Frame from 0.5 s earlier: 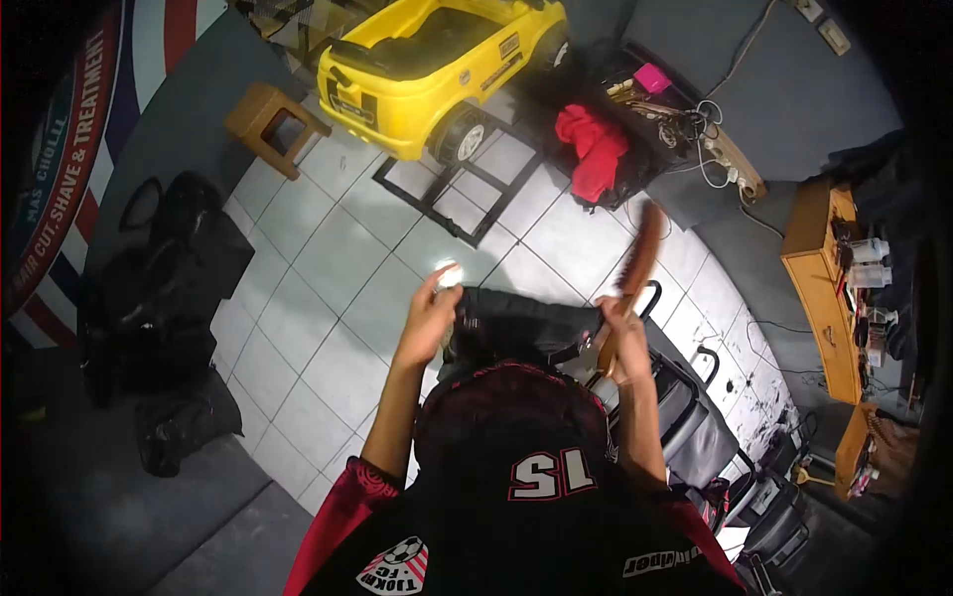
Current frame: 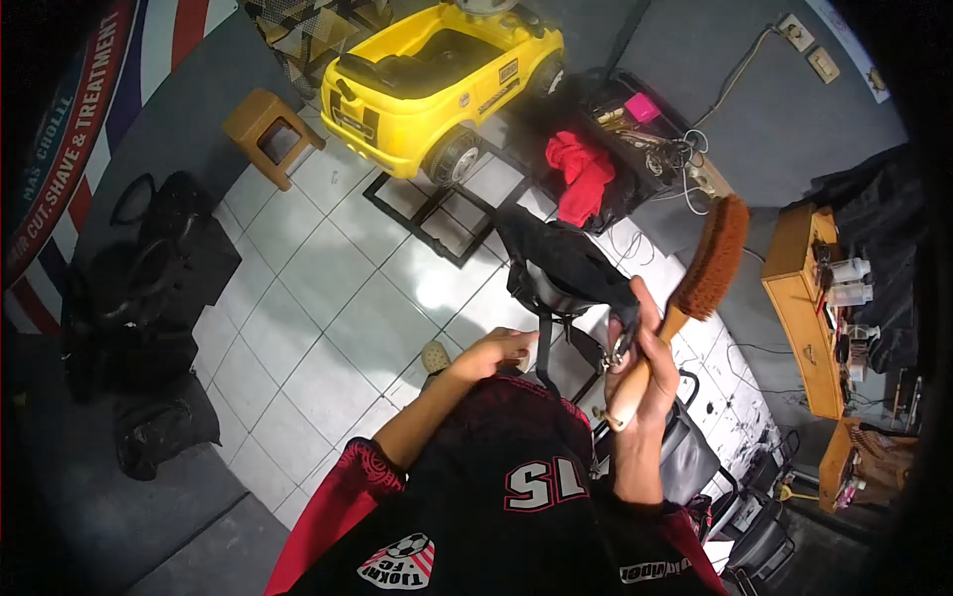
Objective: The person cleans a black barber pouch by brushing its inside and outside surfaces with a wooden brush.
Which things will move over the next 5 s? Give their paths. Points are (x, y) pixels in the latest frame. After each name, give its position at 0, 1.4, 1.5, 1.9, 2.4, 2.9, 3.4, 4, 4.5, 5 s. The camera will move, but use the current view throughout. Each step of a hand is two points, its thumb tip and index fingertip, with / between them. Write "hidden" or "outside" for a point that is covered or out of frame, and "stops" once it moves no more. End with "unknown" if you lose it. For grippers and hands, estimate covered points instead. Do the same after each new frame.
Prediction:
wooden brush: (688, 301) (560, 295) (565, 297) (588, 315) (616, 338) (584, 346) (627, 320) (617, 316) (602, 308) (664, 297)
black barber pouch: (566, 276) (501, 303) (487, 319) (503, 360) (521, 374) (505, 375) (543, 374) (515, 340) (523, 368) (525, 351)
left hand: (530, 336)/(533, 341) (506, 201)/(518, 171) (526, 237)/(537, 210) (469, 350)/(472, 352) (499, 360)/(513, 356) (515, 288)/(509, 312) (523, 362)/(522, 373) (526, 400)/(529, 369) (491, 394)/(487, 366) (440, 342)/(447, 332)
right hand: (649, 328)/(634, 282) (507, 341)/(522, 335) (514, 343)/(528, 340) (554, 356)/(559, 372) (579, 390)/(580, 401) (539, 430)/(543, 423) (607, 356)/(599, 370) (581, 335)/(567, 320) (578, 344)/(572, 342) (611, 317)/(600, 311)

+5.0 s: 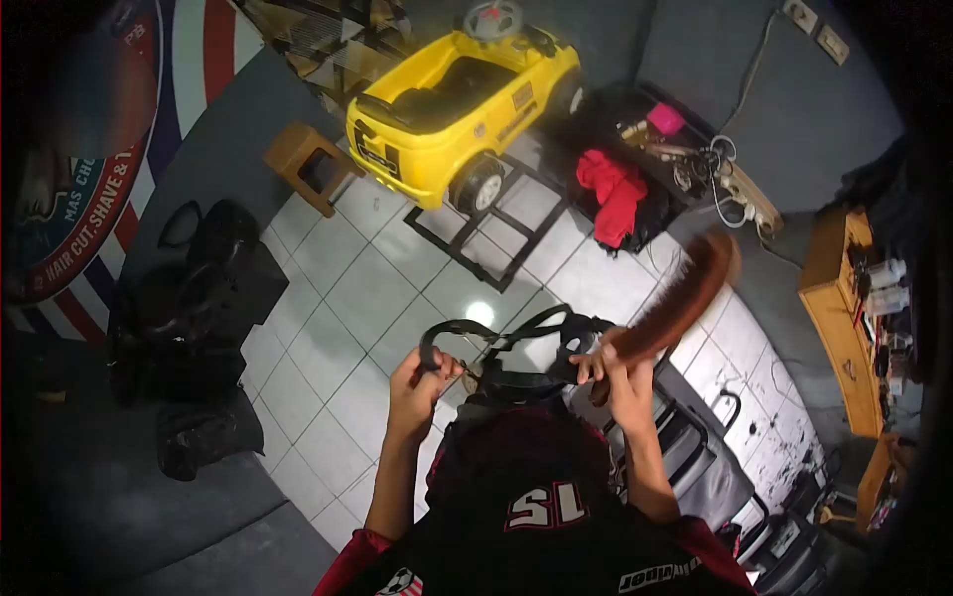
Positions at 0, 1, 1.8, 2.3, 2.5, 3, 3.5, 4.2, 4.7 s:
wooden brush: (664, 325) (405, 367) (241, 438) (196, 488) (158, 492) (95, 500) hidden hidden hidden
black barber pouch: (521, 380) (459, 423) (299, 471) (226, 484) (193, 485) (124, 495) (85, 509) (80, 502) (84, 501)
left hand: (444, 370)/(451, 360) (431, 431)/(428, 409) (255, 485)/(252, 470) (187, 492)/(185, 488) (166, 491)/(164, 495) (112, 507)/(107, 507) unknown
right hand: (607, 347)/(598, 341) (435, 425)/(432, 413) (275, 476)/(260, 455) (204, 477)/(200, 475) (166, 486)/(166, 488) (105, 499)/(103, 497) unknown

